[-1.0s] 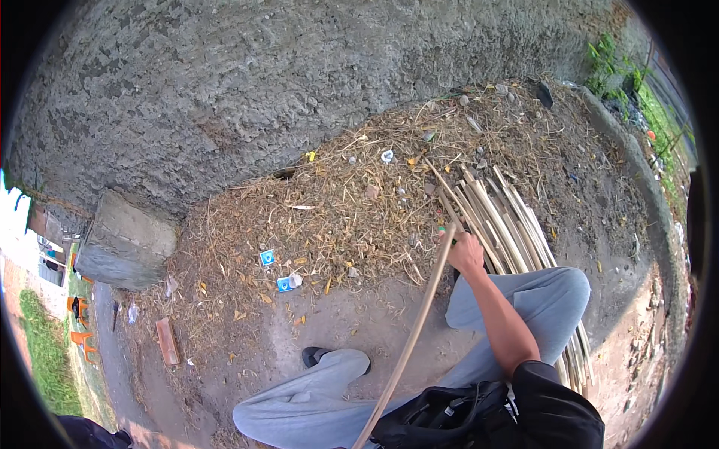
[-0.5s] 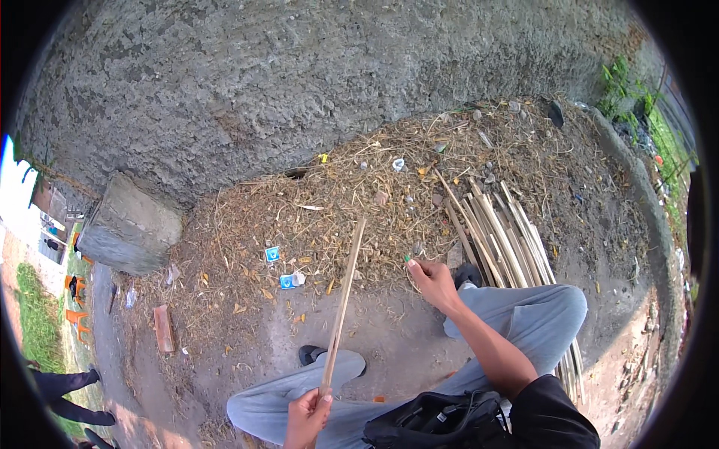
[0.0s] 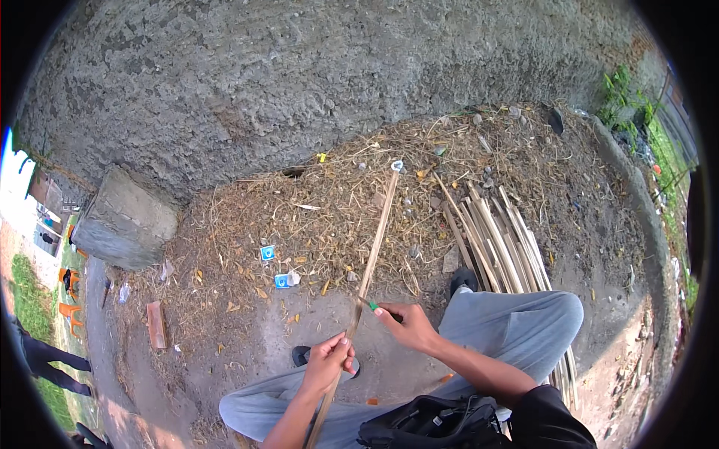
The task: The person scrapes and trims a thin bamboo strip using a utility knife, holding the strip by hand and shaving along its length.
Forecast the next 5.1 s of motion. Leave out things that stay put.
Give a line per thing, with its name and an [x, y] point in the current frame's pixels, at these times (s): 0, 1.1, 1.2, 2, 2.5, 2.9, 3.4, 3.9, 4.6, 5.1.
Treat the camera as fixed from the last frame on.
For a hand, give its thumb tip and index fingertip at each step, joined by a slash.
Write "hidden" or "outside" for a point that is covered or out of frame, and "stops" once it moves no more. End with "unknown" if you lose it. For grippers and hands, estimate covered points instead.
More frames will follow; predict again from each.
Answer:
thin bamboo strip: [356, 314] [360, 310] [362, 311] [367, 318] [372, 365] [354, 358] [357, 325] [357, 323] [380, 340] [365, 326]
green utility knife: [380, 311] [375, 329] [375, 329] [384, 311] [418, 261] [426, 272] [377, 321] [370, 330] [413, 272] [376, 334]
left hand: [345, 340]/[354, 339] [350, 334]/[363, 340] [351, 334]/[363, 341] [354, 354]/[366, 363] [348, 406]/[356, 418] [336, 397]/[346, 403] [347, 344]/[361, 349] [349, 348]/[362, 354] [367, 365]/[378, 374] [354, 351]/[366, 358]
right hand: [378, 313]/[381, 308] [373, 333]/[372, 323] [373, 334]/[372, 324] [380, 315]/[385, 304] [414, 265]/[419, 259] [420, 258]/[413, 266] [373, 327]/[375, 316] [368, 337]/[370, 325] [407, 275]/[413, 271] [372, 340]/[375, 328]

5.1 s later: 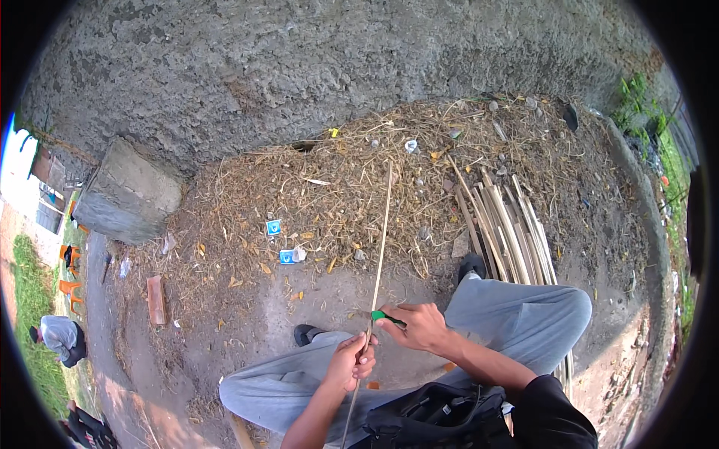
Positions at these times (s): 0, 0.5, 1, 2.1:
thin bamboo strip: [373, 309] [369, 309] [388, 323] [376, 293]
green utility knife: [385, 318] [384, 320] [417, 270] [391, 304]
left hand: [361, 334]/[373, 342] [359, 330]/[372, 340] [377, 349]/[384, 362] [364, 313]/[375, 331]
right hand: [381, 324]/[385, 311] [381, 326]/[386, 313] [411, 274]/[416, 267] [390, 310]/[390, 296]

